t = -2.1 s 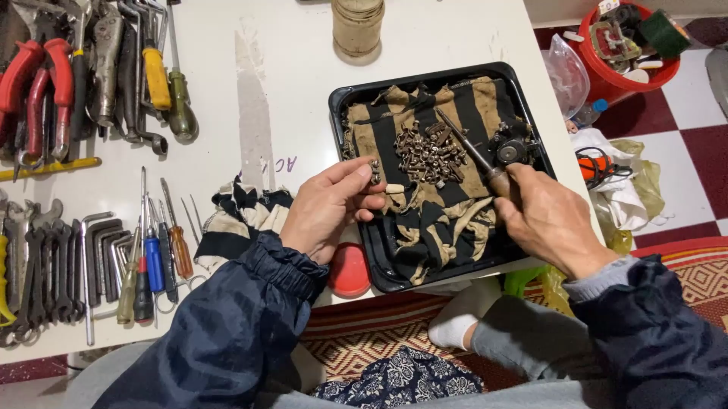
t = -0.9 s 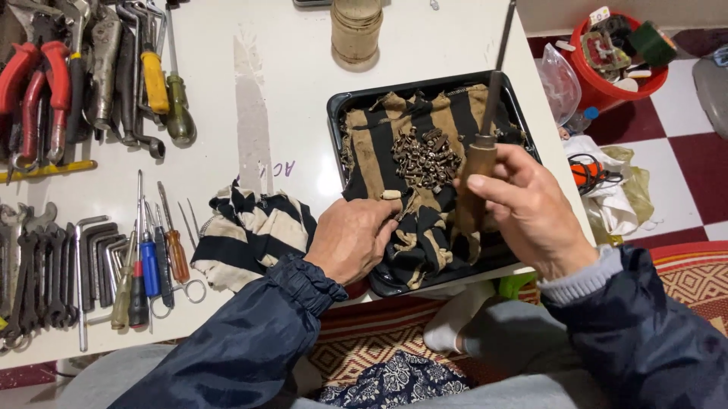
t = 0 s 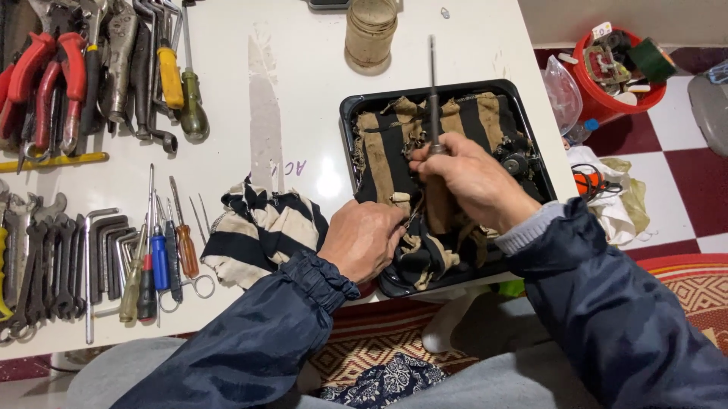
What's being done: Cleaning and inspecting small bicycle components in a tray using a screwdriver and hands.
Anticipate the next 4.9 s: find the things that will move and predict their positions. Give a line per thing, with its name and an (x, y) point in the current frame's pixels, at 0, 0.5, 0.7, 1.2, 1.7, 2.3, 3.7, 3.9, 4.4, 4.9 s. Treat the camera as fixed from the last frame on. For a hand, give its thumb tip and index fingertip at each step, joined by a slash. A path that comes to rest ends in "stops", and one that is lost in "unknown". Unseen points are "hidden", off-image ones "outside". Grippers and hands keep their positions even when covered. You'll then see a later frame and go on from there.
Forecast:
wooden-handled screwdriver: (436, 139) (418, 146) (436, 141) (458, 123) (455, 116) (481, 158) (502, 157) (511, 187) (487, 220) (486, 227)
small metal bicycle component: hidden hidden hidden hidden hidden (414, 177) (389, 169) (378, 156) (382, 158) (384, 160)
left hand: (405, 220)/(399, 229) (406, 222)/(394, 235) (408, 226)/(395, 231) (407, 204)/(403, 203) (389, 206)/(390, 207) (410, 178)/(413, 163) (381, 162)/(393, 157) (371, 152)/(383, 146) (380, 155)/(388, 146) (378, 157)/(387, 148)
right hand: (422, 170)/(418, 156) (404, 176)/(405, 163) (422, 172)/(419, 156) (435, 150)/(441, 135) (430, 138)/(437, 128) (471, 186)/(481, 165) (510, 185)/(516, 156) (538, 211)/(514, 181) (517, 240)/(496, 215) (521, 250)/(492, 224)

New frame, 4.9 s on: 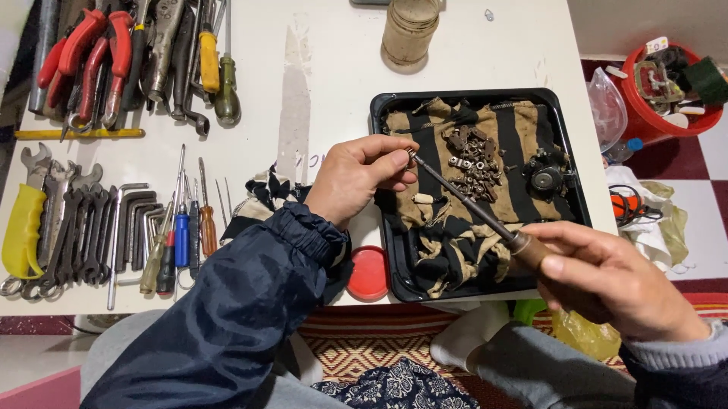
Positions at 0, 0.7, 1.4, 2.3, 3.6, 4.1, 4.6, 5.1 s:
wooden-handled screwdriver: (511, 239) (515, 235) (520, 236) (514, 237) (506, 236) (503, 233) (491, 217) (506, 251)
small metal bicycle component: (411, 159) (421, 173) (429, 182) (431, 177) (429, 185) (428, 187) (413, 171) (438, 203)
left hand: (405, 155)/(415, 147) (418, 173)/(426, 170) (424, 185)/(434, 175) (427, 174)/(437, 169) (425, 182)/(427, 174) (424, 186)/(427, 175) (411, 166)/(413, 157) (432, 199)/(434, 190)
right hand: (546, 267)/(517, 237) (519, 266)/(519, 226) (514, 239)/(516, 241) (511, 239)/(521, 262) (484, 232)/(489, 223) (484, 217)/(478, 209) (467, 208)/(466, 198) (459, 251)/(476, 242)

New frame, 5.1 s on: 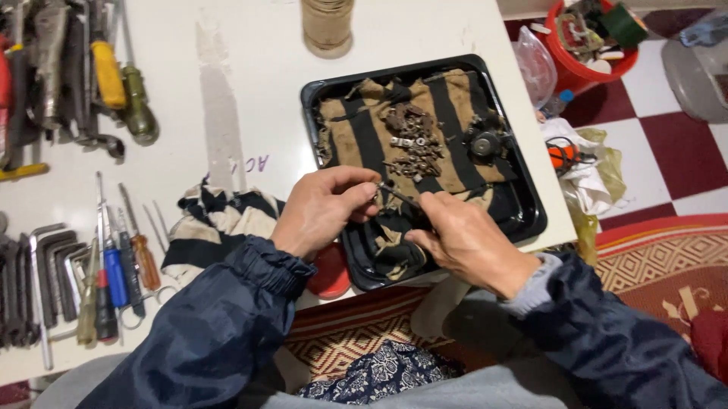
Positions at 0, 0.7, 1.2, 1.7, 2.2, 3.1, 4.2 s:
wooden-handled screwdriver: (453, 224) (501, 232) (540, 214) (518, 196) (444, 188) (454, 198) (458, 207)
small metal bicycle component: (379, 190) (429, 206) (460, 194) (444, 170) (371, 159) (371, 163) (356, 160)
tan and black striped rag: (414, 170) (415, 169) (417, 164) (430, 148) (422, 144) (415, 164) (415, 164)
left hand: (371, 187)/(373, 177) (426, 205)/(427, 193) (457, 195)/(456, 182) (439, 166)/(441, 151) (363, 155)/(368, 143) (365, 160)/(370, 151) (349, 157)/(362, 147)
right hand: (409, 233)/(424, 220) (461, 227)/(464, 196) (517, 210)/(504, 194) (486, 195)/(486, 176) (394, 176)/(398, 163) (454, 207)/(439, 188) (470, 245)/(450, 193)

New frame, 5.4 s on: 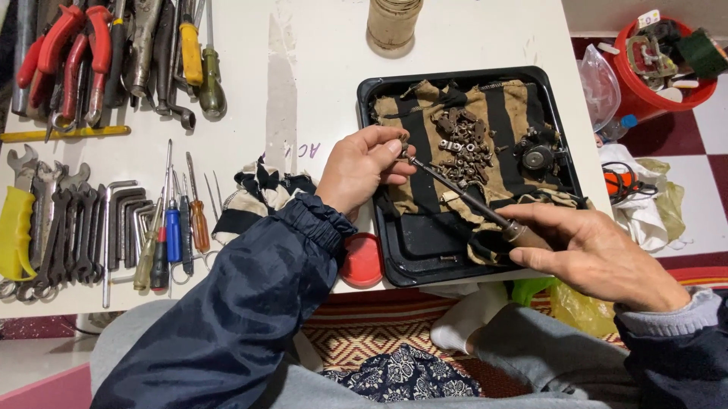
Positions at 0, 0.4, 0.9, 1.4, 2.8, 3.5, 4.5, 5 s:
wooden-handled screwdriver: (505, 225) (503, 223) (502, 224) (516, 220) (490, 227) (491, 227) (494, 228) (496, 224)
left hand: (398, 142)/(408, 136) (394, 140)/(401, 118) (411, 155)/(414, 163) (392, 142)/(399, 147) (390, 143)/(391, 140) (394, 151)/(393, 140) (401, 159)/(407, 148) (400, 148)/(408, 137)
right hand: (515, 258)/(496, 215) (513, 254)/(494, 216) (512, 256)/(492, 212) (528, 253)/(513, 206) (500, 253)/(486, 233) (503, 255)/(488, 231) (503, 252)/(490, 234) (506, 250)/(494, 227)

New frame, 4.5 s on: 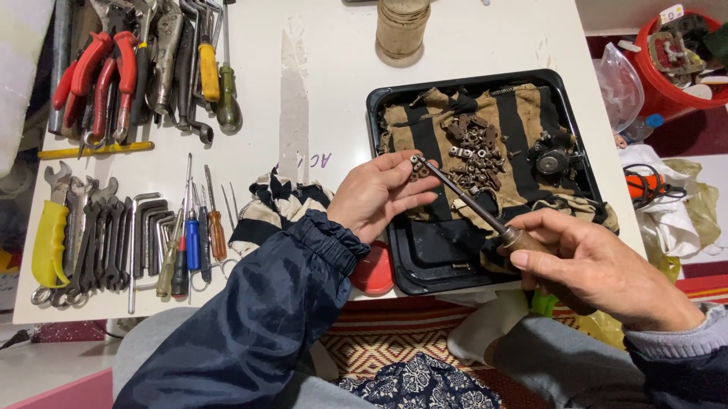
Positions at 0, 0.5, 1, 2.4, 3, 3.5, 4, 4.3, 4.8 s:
wooden-handled screwdriver: (505, 232) (508, 228) (505, 230) (509, 214) (510, 215) (518, 199) (519, 184) stops
small metal bicycle component: (417, 165) (413, 159) (401, 149) (409, 153) (403, 149) (402, 145) (396, 147) stops
left hand: (408, 165)/(416, 154) (408, 154)/(416, 143) (396, 148)/(404, 135) (406, 155)/(414, 142) (398, 148)/(406, 138) (396, 144)/(404, 132) (391, 143)/(398, 133) stops
right hand: (515, 256)/(501, 238) (518, 255)/(505, 231) (519, 258)/(505, 231) (511, 247)/(514, 205) (545, 263)/(532, 208) (572, 198)/(561, 201) (589, 196)/(590, 187) (591, 187)/(579, 184) (589, 187)/(578, 190)

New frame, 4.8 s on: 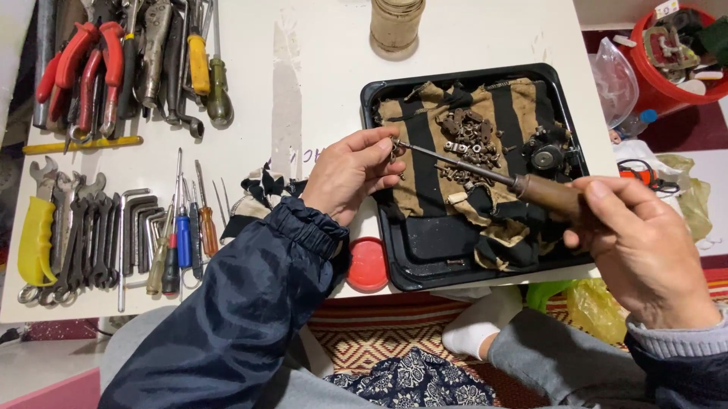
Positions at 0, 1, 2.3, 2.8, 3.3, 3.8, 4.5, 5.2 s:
wooden-handled screwdriver: (518, 184) (524, 181) (522, 187) (537, 172) (501, 173) (494, 177) stops
small metal bicycle component: (396, 148) (400, 154) (401, 164) (394, 159) (388, 155) (394, 161) (400, 180) (441, 206)
left hand: (390, 143)/(397, 133) (394, 150)/(398, 144) (401, 155)/(401, 157) (403, 168)/(402, 163) (379, 156)/(393, 143) (392, 157)/(399, 146) (398, 175)/(400, 157) (436, 205)/(442, 188)
right hand: (590, 186)/(578, 189) (598, 198)/(604, 182) (597, 202)/(601, 185) (615, 189)/(621, 180) (555, 201)/(568, 180) (533, 216)/(537, 188) (505, 254)/(506, 238) (520, 218)/(510, 211)

